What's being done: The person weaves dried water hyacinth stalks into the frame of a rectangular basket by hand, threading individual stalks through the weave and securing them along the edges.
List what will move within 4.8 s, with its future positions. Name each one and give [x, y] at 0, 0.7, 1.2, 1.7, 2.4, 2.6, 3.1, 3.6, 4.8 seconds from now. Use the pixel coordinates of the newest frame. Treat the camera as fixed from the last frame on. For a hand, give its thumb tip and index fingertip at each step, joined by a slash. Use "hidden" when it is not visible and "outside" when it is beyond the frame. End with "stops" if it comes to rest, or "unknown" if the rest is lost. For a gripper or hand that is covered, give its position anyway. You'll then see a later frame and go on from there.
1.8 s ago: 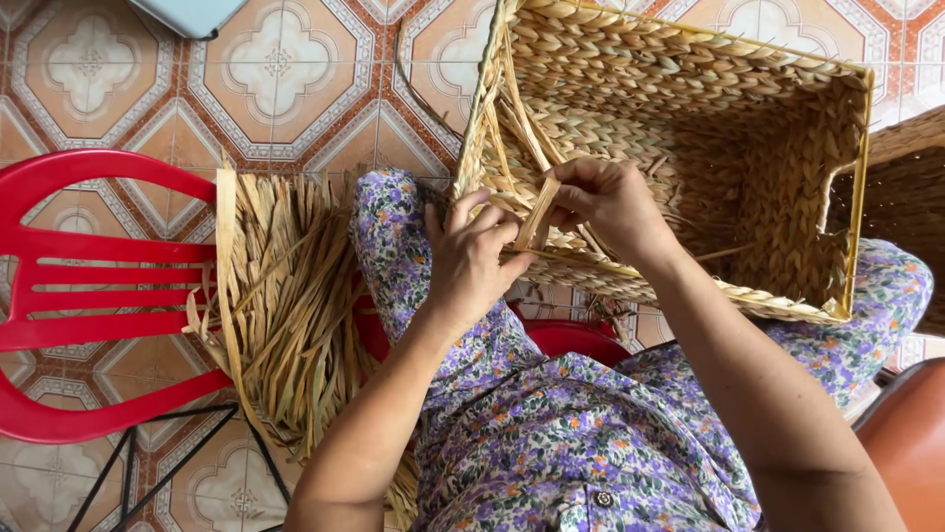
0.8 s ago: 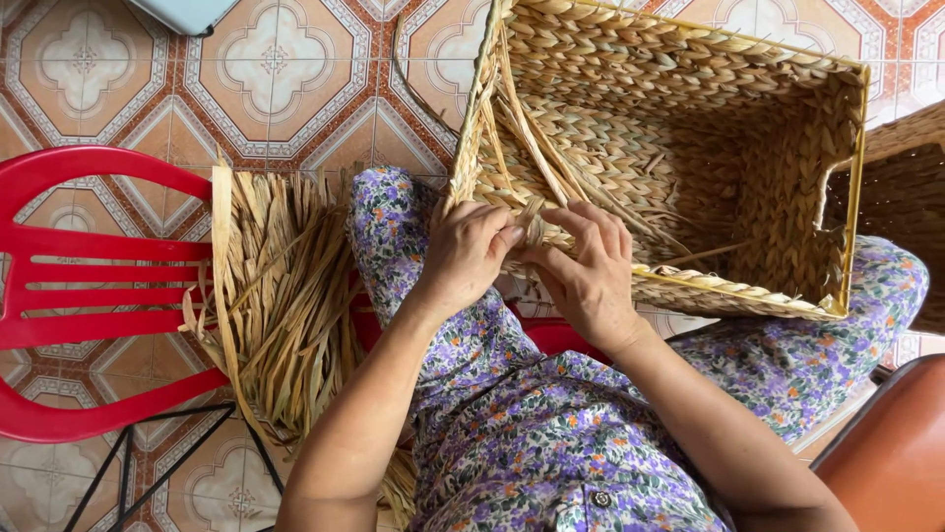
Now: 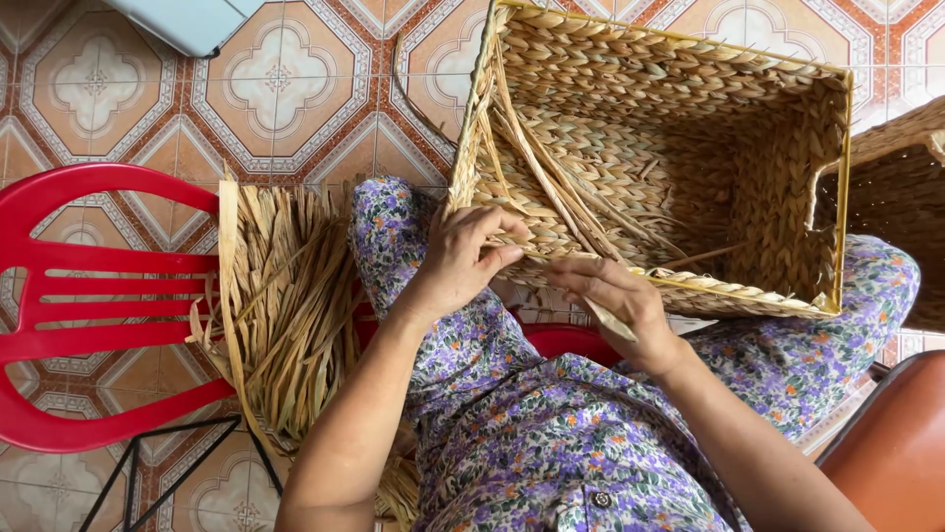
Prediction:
short dried hyacinth stalk: [588, 303] [550, 187] [541, 213] [536, 226] [532, 247] [549, 293] [590, 289] [552, 192] [548, 239]
left hand: [526, 253]/[519, 242] [531, 253]/[522, 248] [531, 255]/[514, 239] [531, 259]/[513, 239] [530, 243]/[516, 246] [536, 248]/[519, 240] [528, 260]/[534, 250] [535, 240]/[526, 241] [545, 265]/[530, 246]
right hand: [576, 298]/[555, 272] [547, 194]/[569, 135] [559, 193]/[549, 194] [545, 219]/[537, 213] [539, 283]/[534, 273] [573, 344]/[575, 335] [588, 296]/[574, 280] [556, 191]/[563, 146] [562, 237]/[557, 225]

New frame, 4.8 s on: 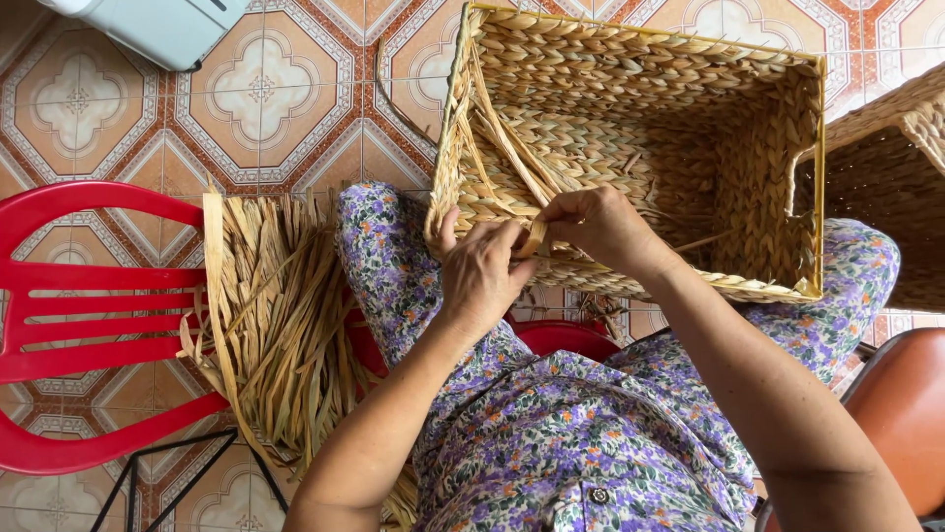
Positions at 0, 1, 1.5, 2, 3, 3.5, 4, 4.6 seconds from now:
short dried hyacinth stalk: [534, 235] [543, 268] [552, 272] [545, 222] [537, 238] [542, 248] [557, 267] [548, 228]
left hand: [534, 261]/[518, 243] [534, 238]/[515, 247] [543, 252]/[533, 246] [539, 275]/[522, 240] [537, 265]/[524, 242] [545, 243]/[531, 244] [545, 249]/[538, 244] [546, 248]/[534, 253]
right hand: [548, 232]/[543, 220] [580, 307]/[578, 300] [576, 299]/[557, 290] [555, 200]/[559, 170] [545, 229]/[539, 225] [574, 250]/[568, 233] [575, 291]/[580, 286] [583, 217]/[577, 199]

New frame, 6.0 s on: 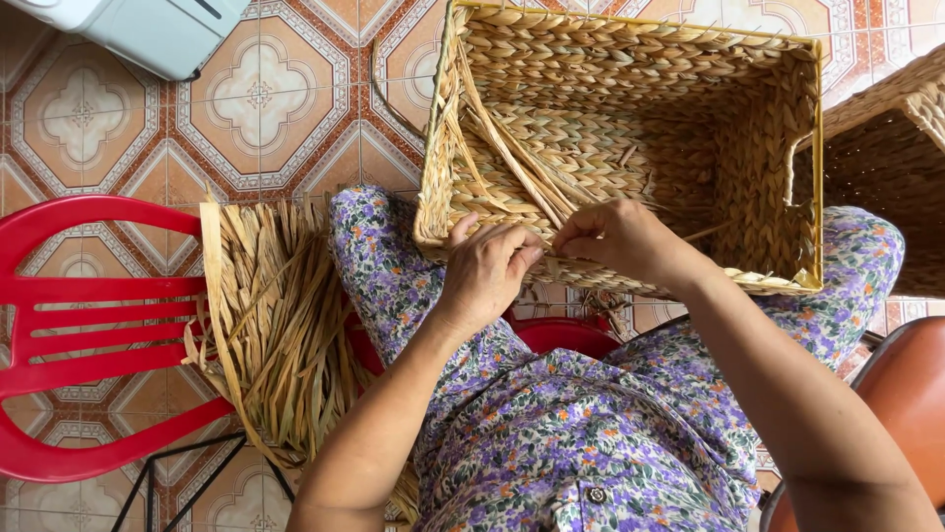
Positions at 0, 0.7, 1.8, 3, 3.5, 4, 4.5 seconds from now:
short dried hyacinth stalk: [548, 248] [551, 258] [548, 242] hidden hidden [553, 274] [553, 274]
long dried hyacinth stalk: hidden hidden [494, 140] [764, 286] [724, 329] [739, 357] [745, 338]
left hand: [539, 251]/[534, 251] [535, 262]/[534, 253] [550, 255]/[535, 258] [554, 289]/[555, 249] [566, 292]/[569, 273] [580, 328]/[576, 322] [541, 285]/[539, 263]
right hand: [570, 251]/[563, 241] [573, 279]/[573, 273] [506, 201]/[481, 174] [857, 293]/[862, 281] [759, 333]/[764, 320] [722, 364]/[689, 382] [623, 293]/[626, 283]

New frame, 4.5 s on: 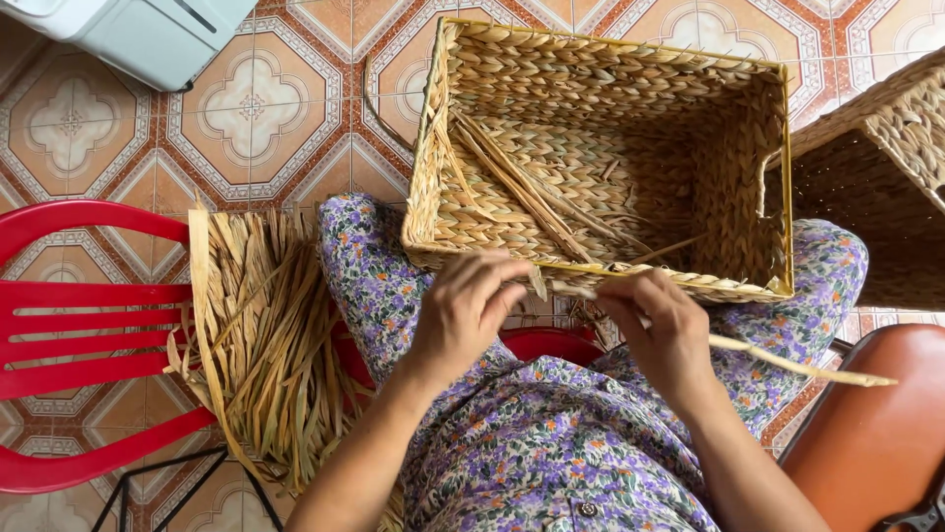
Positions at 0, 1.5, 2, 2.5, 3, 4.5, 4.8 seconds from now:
short dried hyacinth stalk: [537, 282] [528, 252] [534, 241] hidden hidden hidden hidden
long dried hyacinth stalk: [718, 341] [698, 319] [618, 322] [555, 117] [587, 122] [551, 174] [550, 182]
left hand: [525, 292]/[522, 271] [515, 258]/[522, 251] [530, 253]/[517, 251] [539, 267]/[525, 265] [534, 254]/[526, 259] [532, 269]/[518, 246] [536, 257]/[520, 257]
right hand: [604, 300]/[606, 291] [545, 266]/[547, 245] [657, 356]/[646, 316] [576, 54]/[561, 63] unknown

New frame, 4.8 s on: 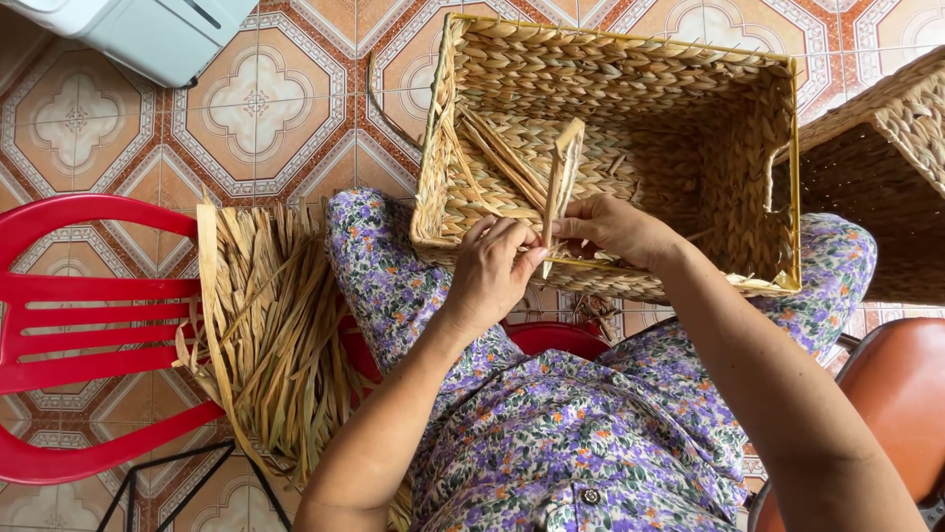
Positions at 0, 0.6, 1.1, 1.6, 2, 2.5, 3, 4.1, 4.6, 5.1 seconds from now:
long dried hyacinth stalk: [561, 177] [546, 219] [609, 371] [698, 300] [605, 118] [621, 129] [595, 181] [561, 209] [590, 359] [719, 346]
left hand: [547, 253]/[531, 253] [544, 250]/[529, 252] [544, 247]/[529, 244] [539, 261]/[546, 261] [535, 253]/[539, 253] [557, 262]/[545, 259] [551, 265]/[541, 254] [545, 247]/[538, 250] [554, 247]/[536, 251] [553, 267]/[552, 255]
right hand: [552, 226]/[548, 238] [555, 338]/[561, 331] [571, 331]/[552, 307] [801, 317]/[761, 308] outside [675, 37]/[660, 52] [608, 140]/[592, 160] [552, 281]/[551, 256] [585, 325]/[565, 289] [794, 370]/[763, 364]

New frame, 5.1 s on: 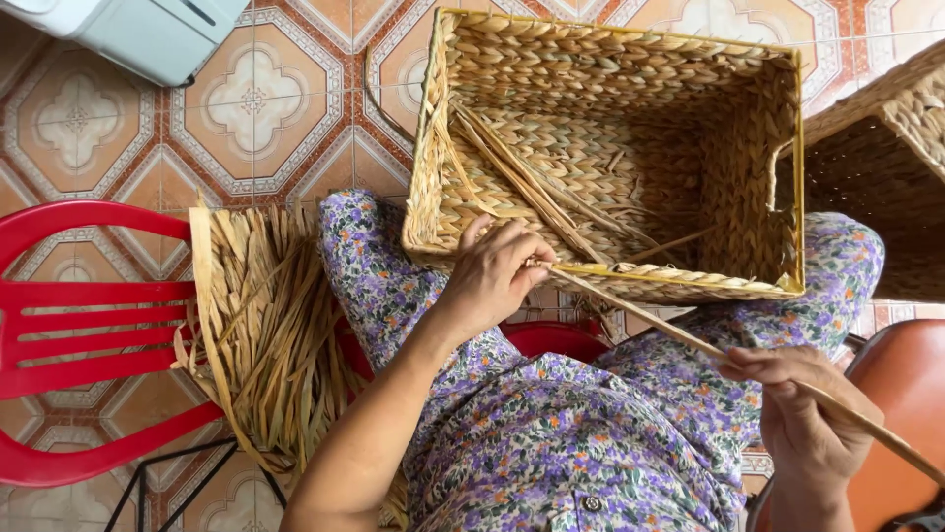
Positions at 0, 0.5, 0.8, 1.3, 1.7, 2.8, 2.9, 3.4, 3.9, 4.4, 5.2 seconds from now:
long dried hyacinth stalk: [716, 355] [751, 394] [568, 109] [606, 184] [595, 190] [564, 218] [565, 228] [573, 313] [633, 346] [608, 410] [611, 148]
left hand: [547, 273]/[546, 261] [554, 277]/[551, 261] [547, 251]/[541, 260] [557, 275]/[552, 264] [557, 271]/[544, 256] [547, 260]/[543, 255] [546, 257]/[540, 259] [550, 252]/[532, 259] [551, 249]/[538, 257] [559, 263]/[546, 265] [565, 271]/[548, 259]
right hand: [794, 380]/[762, 374] [651, 334]/[630, 326] [594, 7]/outside [626, 148]/[610, 160] [608, 162]/[591, 175] [578, 212]/[570, 219] [597, 223]/[592, 209] [588, 366]/[594, 356] [592, 317]/[567, 303] [588, 374]/[569, 355] [627, 105]/[626, 91]

